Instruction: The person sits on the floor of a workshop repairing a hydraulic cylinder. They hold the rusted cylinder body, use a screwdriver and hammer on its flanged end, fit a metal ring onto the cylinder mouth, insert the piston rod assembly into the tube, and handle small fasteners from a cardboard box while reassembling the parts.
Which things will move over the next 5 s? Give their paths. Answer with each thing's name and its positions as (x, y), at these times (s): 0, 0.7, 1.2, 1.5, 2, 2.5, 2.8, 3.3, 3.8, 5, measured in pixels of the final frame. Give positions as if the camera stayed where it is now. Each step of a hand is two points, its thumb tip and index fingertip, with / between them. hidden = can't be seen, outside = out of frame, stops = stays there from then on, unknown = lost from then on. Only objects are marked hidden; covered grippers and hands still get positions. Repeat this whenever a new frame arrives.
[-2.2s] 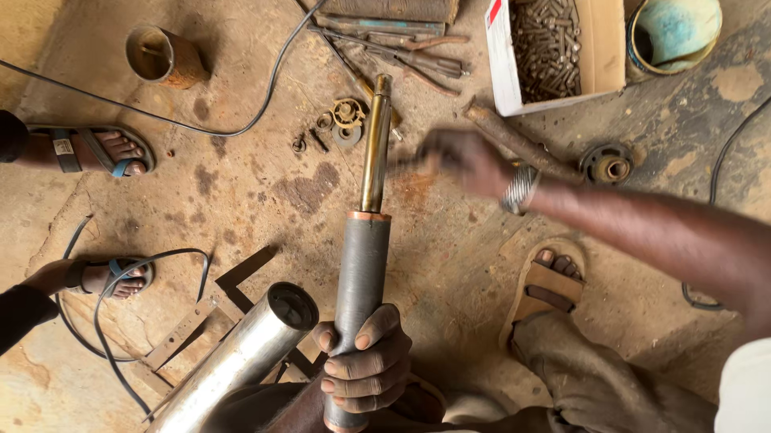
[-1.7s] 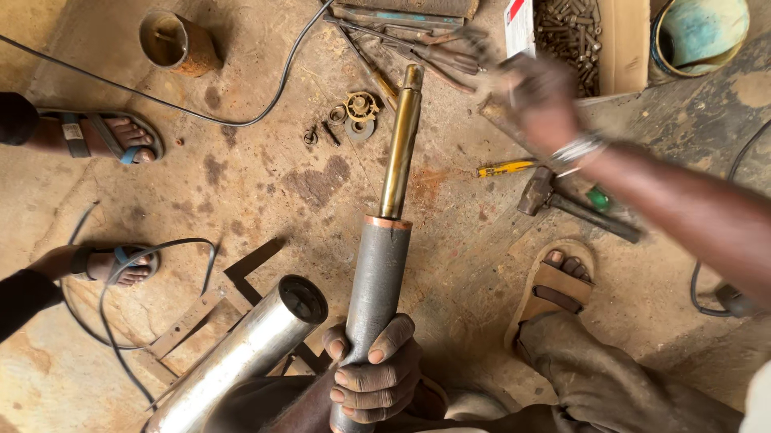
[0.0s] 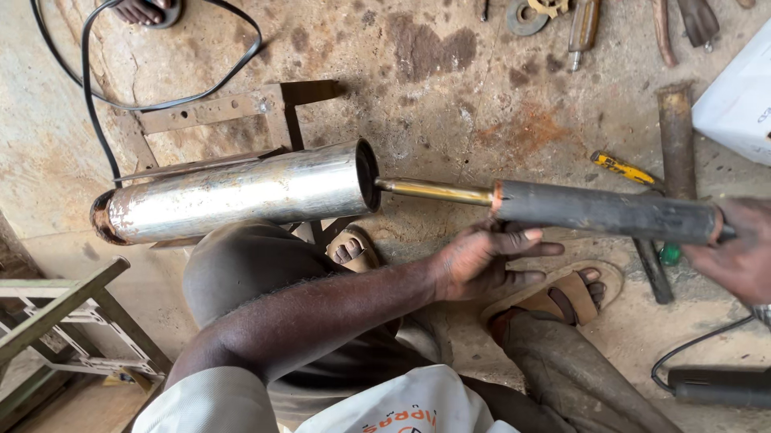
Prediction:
grey piston rod assembly with brass shaft: (566, 208) (482, 178) (462, 172) (447, 173) (435, 177) (406, 177) (425, 169) (420, 171) (406, 169) hidden
left hand: (534, 238)/(544, 222) (483, 224)/(478, 191) (528, 275)/(551, 235) (535, 277)/(554, 237) (548, 271)/(571, 228) (499, 155)/(516, 100) outside outside outside outside
right hand: (673, 241)/(684, 223) (610, 185)/(642, 154) (599, 173)/(620, 147) (581, 174)/(599, 148) (558, 183)/(579, 156) (532, 169)/(548, 141) (517, 171)/(524, 137) (460, 177)/(457, 148) (451, 175)/(437, 149) (425, 166)/(425, 166)

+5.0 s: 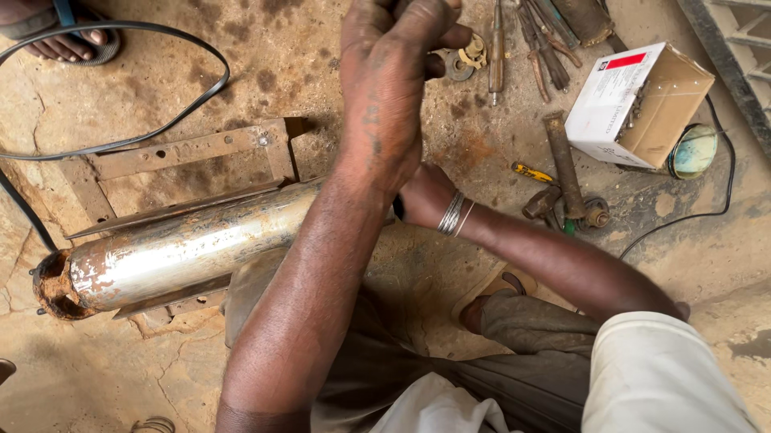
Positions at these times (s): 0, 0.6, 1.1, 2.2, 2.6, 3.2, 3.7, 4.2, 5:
round metal end cap with brass bushing: (595, 213) (595, 213) (595, 213) (614, 221) (577, 221) (599, 201) (537, 231) (563, 255) (549, 205)
left hand: (437, 5)/outside (454, 37)/outside (469, 74)/(490, 24) (497, 190)/(492, 175) (566, 217)/(548, 179) (568, 215)/(562, 188) (569, 270)/(588, 183) (556, 296)/(638, 208) (535, 217)/(552, 124)
right hand: (394, 190)/(394, 191) (396, 202)/(388, 177) (378, 211)/(365, 176) (586, 218)/(607, 214) (616, 236)/(621, 221) (615, 271)/(618, 243) (490, 267)/(485, 256) (502, 260)/(488, 260) (551, 279)/(524, 243)

